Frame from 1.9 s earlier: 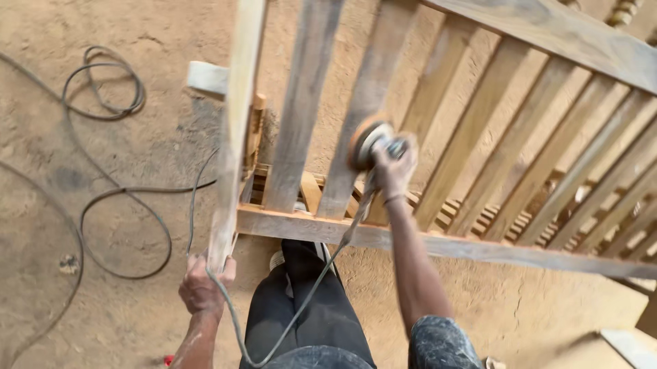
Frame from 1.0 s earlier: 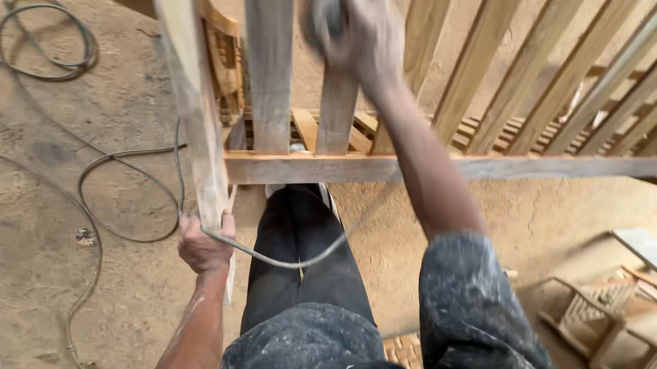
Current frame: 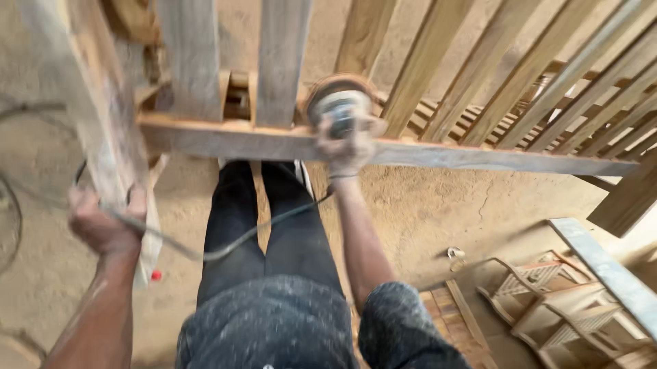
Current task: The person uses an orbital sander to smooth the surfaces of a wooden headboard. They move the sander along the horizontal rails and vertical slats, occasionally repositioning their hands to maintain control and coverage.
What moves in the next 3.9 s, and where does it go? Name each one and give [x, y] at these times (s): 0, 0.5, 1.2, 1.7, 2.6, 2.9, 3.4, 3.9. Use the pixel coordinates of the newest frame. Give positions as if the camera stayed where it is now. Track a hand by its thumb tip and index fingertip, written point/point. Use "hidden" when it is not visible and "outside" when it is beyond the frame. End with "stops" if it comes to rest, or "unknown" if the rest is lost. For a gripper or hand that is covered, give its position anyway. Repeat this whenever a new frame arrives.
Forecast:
orbital sander with orange pad: [340, 109] [324, 113] [360, 106] [374, 32] outside [341, 59] [406, 9] outside
grey power cord: [214, 256] [218, 252] [219, 241] [239, 231] [235, 234] [238, 215] [235, 189] [227, 196]
left hand: [137, 188]/[114, 203] [155, 184]/[128, 191] [159, 184]/[136, 181] [156, 183]/[131, 177] [150, 155]/[119, 151] outside/[88, 9] [120, 40]/[94, 50] [119, 54]/[94, 62]
right hand: [334, 115]/[351, 108] [313, 120]/[337, 114] [354, 113]/[378, 104] [369, 37]/[401, 12] outside [334, 65]/[369, 31] [401, 12]/outside outside

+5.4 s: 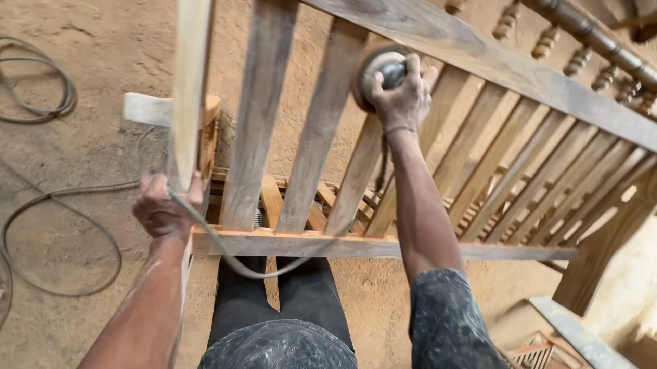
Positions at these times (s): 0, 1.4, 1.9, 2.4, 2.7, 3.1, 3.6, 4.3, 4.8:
orbital sander with orange pad: [384, 77] [389, 96] [389, 121] [391, 75] [375, 102] [340, 208] [354, 224] [383, 105] [392, 220]
grey power cord: [261, 276] [271, 266] [278, 267] [279, 244] [297, 255] [294, 265] [216, 332] [264, 278] [245, 290]
left hand: [194, 175]/[174, 175] [196, 173]/[175, 177] [185, 169]/[165, 182] [187, 175]/[167, 177] [192, 168]/[176, 169] [204, 159]/[185, 167] [184, 186]/[168, 185] [162, 188]/[145, 197] [155, 184]/[135, 192]
right hand: [381, 76]/[403, 66] [381, 95]/[405, 80] [388, 128]/[403, 118] [392, 75]/[402, 45] [368, 104]/[382, 83] [327, 222]/[321, 209] [359, 225]/[369, 223] [382, 107]/[402, 89] [388, 222]/[403, 218]

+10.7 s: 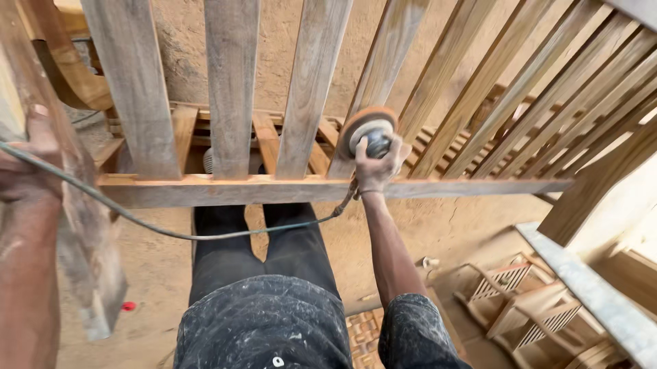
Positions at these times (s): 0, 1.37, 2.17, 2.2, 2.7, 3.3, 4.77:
orbital sander with orange pad: [371, 135] [364, 127] outside outside outside [385, 82] [394, 6]
grey power cord: [190, 237] [206, 220] [202, 222] [197, 219] [208, 216] [203, 229] hidden
left hand: [55, 132]/[20, 138] [60, 122]/[24, 129] [62, 122]/[39, 139] [64, 121]/[40, 139] [73, 126]/[53, 145] [64, 124]/[38, 132] unknown
right hand: [369, 135]/[390, 130] [356, 125]/[379, 115] outside outside outside [382, 85]/[408, 75] [398, 16]/outside

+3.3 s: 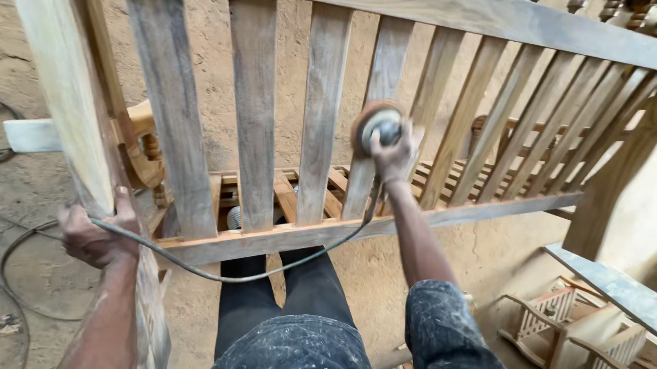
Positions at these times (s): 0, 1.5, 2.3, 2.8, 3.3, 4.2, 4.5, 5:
orbital sander with orange pad: [379, 129] [375, 73] [379, 125] [380, 149] [340, 186] [374, 200] [416, 197] [429, 204]
grey power cord: [236, 279] hidden [356, 255] [299, 269] outside [321, 271] [338, 267] [341, 266]
right hand: [377, 132]/[397, 121] [379, 80]/[381, 60] unknown

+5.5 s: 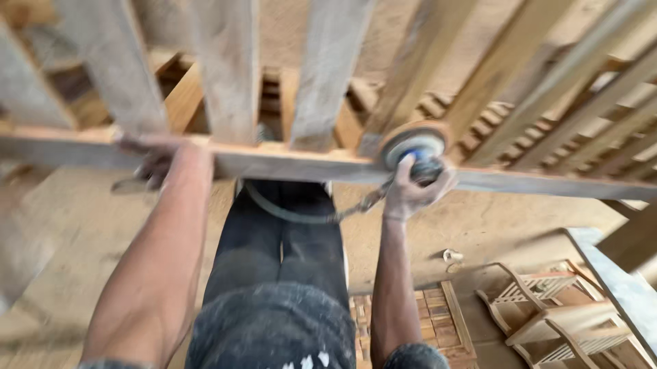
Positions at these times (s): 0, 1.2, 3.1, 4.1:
orbital sander with orange pad: [418, 155] [369, 135] hidden outside
grey power cord: [293, 216] [281, 208] [345, 173] [349, 177]
left hand: [122, 208]/[135, 163] [123, 128]/[145, 177] [117, 135]/[149, 149] [142, 141]/[165, 163]
right hand: [411, 156]/[432, 158] [364, 147]/[387, 142] unknown

